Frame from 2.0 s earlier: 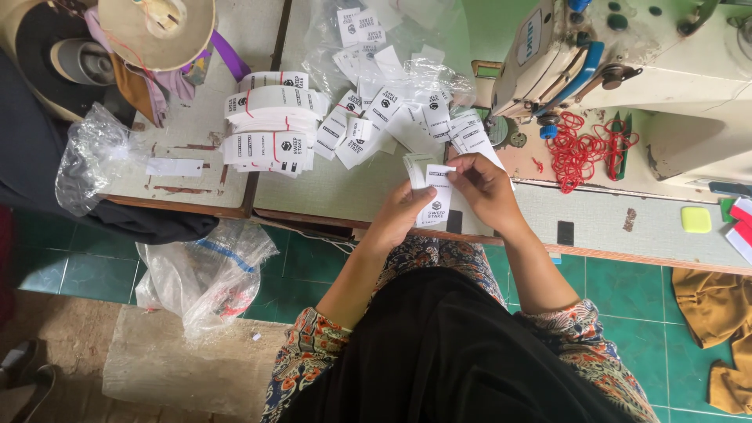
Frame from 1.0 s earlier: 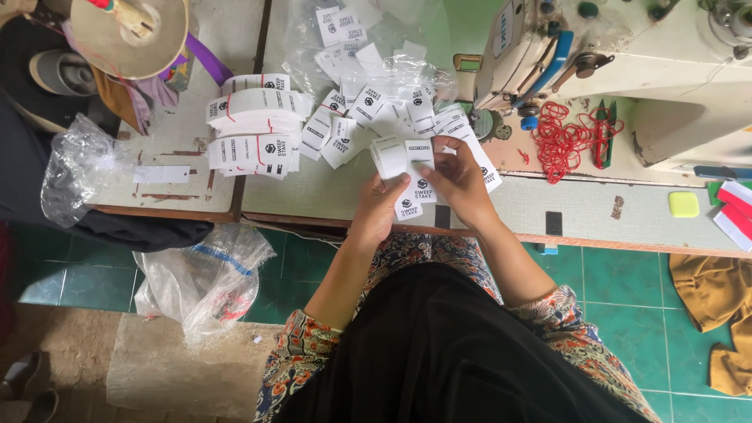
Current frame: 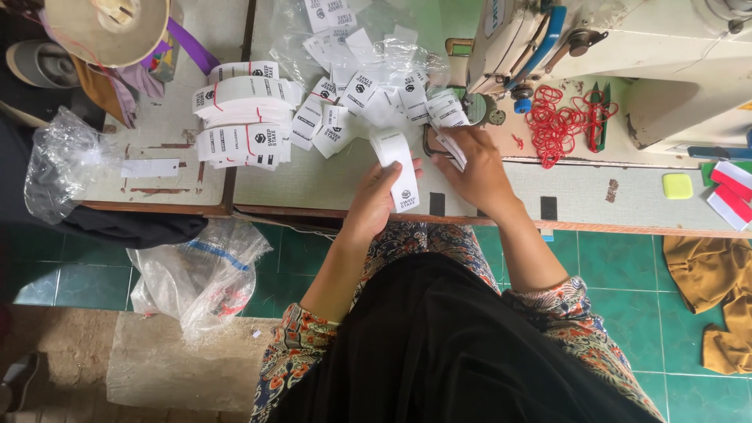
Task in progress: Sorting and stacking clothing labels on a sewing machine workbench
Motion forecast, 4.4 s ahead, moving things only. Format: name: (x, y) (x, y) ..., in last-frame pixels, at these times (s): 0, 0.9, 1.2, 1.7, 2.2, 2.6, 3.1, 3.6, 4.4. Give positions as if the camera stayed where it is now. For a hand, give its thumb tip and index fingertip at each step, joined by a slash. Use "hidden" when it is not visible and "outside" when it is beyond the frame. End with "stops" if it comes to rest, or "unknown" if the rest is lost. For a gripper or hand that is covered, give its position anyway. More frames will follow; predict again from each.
stack of white clothing labels: (397, 172) (402, 169) (406, 170) (409, 160) stops
right hand: (437, 156)/(442, 131) (409, 170)/(415, 145) (411, 168)/(412, 150) (414, 158)/(409, 151) (418, 164)/(419, 148) stops

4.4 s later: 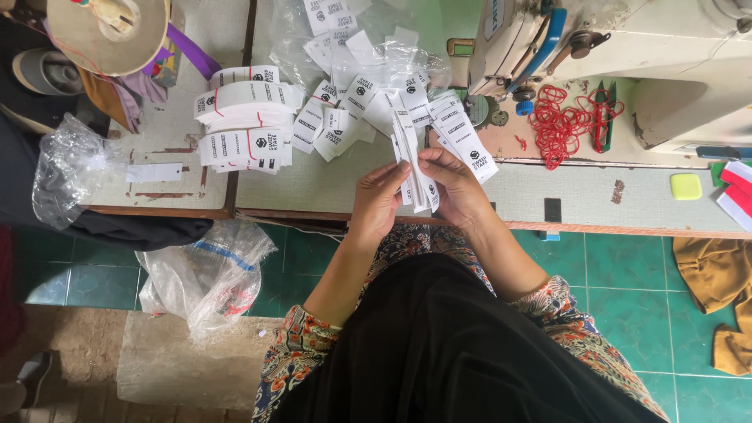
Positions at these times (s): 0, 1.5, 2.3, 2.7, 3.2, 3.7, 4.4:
left hand: (413, 163)/(410, 156) (392, 162)/(396, 164) (407, 159)/(403, 158) (405, 161)/(402, 158) (407, 160)/(405, 160) (408, 163)/(405, 161) (405, 170)/(401, 160)
right hand: (419, 164)/(419, 156) (452, 158)/(467, 123) (419, 160)/(424, 141) (413, 160)/(418, 154) stops

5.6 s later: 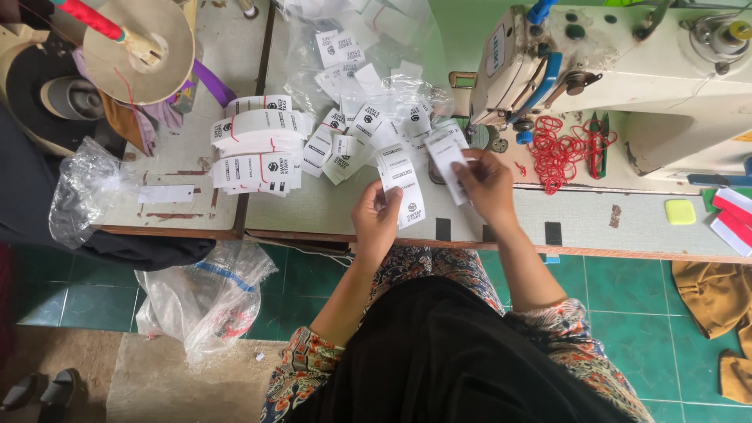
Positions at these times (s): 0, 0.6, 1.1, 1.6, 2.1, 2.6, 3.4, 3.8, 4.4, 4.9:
stack of white clothing labels: (401, 187) (407, 187) (411, 190) (413, 185) (413, 184) (413, 184) (415, 189) (416, 184) (413, 187) (398, 181)
white printed clothing label: hidden hidden hidden hidden hidden hidden hidden hidden (416, 192) (441, 174)
left hand: (400, 192)/(396, 183) (407, 190)/(404, 184) (409, 186)/(404, 183) (411, 187)/(407, 184) (406, 188)/(404, 185) (407, 188)/(405, 183) (408, 188)/(407, 188) (410, 188)/(409, 187) (403, 187)/(405, 192) (385, 185)/(384, 187)
right hand: (449, 167)/(457, 157) (412, 190)/(410, 178) (417, 186)/(414, 175) (416, 187)/(416, 173) (415, 186)/(417, 174) (416, 184)/(417, 171) (418, 185)/(421, 182) (426, 187)/(426, 183) (419, 185)/(421, 183) (444, 175)/(445, 170)

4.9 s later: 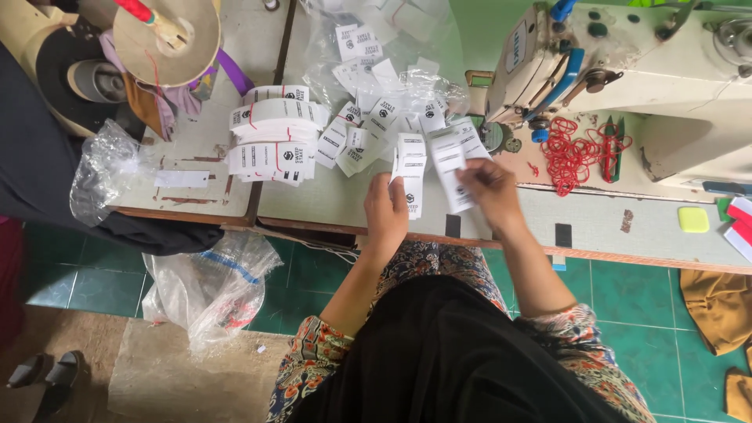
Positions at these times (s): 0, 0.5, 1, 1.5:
stack of white clothing labels: (409, 176) (416, 180) (414, 173) (418, 194)
loose pile of white labels: (469, 143) (465, 148) (470, 152) (475, 159)
white printed clothing label: (452, 172) (471, 155) (472, 157) (478, 165)
left hand: (396, 180)/(394, 182) (406, 183)/(409, 190) (404, 177)/(409, 184) (405, 178)/(421, 174)
right hand: (455, 172)/(457, 167) (473, 180)/(485, 148) (464, 166)/(483, 143) (428, 197)/(423, 180)

